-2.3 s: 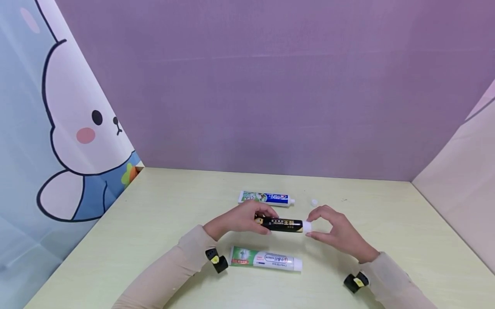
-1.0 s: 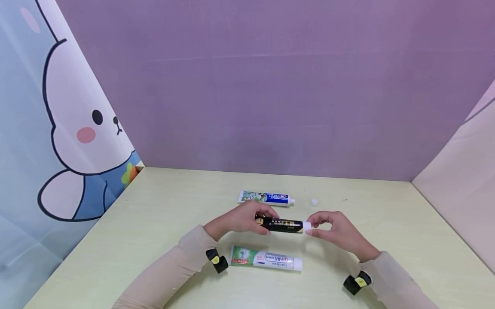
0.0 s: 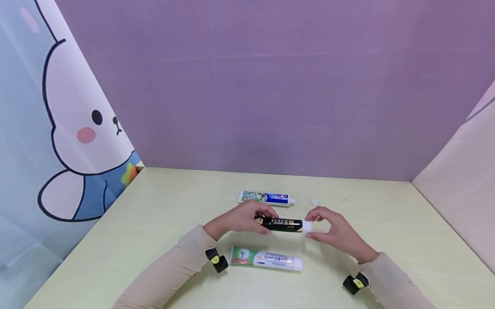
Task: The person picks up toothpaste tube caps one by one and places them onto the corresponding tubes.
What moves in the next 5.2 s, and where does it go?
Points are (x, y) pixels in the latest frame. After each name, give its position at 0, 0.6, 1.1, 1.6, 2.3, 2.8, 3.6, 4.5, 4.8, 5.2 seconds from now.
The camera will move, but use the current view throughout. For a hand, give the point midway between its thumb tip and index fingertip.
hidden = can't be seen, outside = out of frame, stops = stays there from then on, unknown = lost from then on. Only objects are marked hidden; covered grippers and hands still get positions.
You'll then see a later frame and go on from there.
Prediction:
right hand: (305, 229) (306, 230) (306, 228) (305, 227) (306, 227) (306, 225) (309, 219) (314, 205) (318, 200) (317, 198)

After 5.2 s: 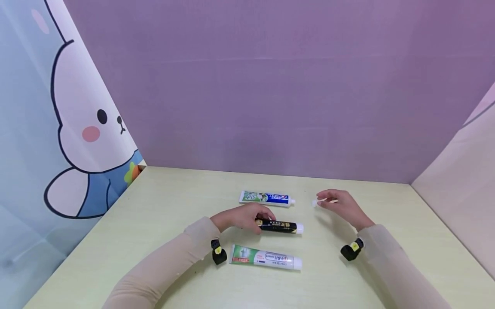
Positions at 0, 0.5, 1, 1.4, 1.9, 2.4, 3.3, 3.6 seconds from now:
left hand: (266, 228) (267, 230) (268, 229) (266, 230) (265, 229) (265, 224) (263, 197) (263, 199)

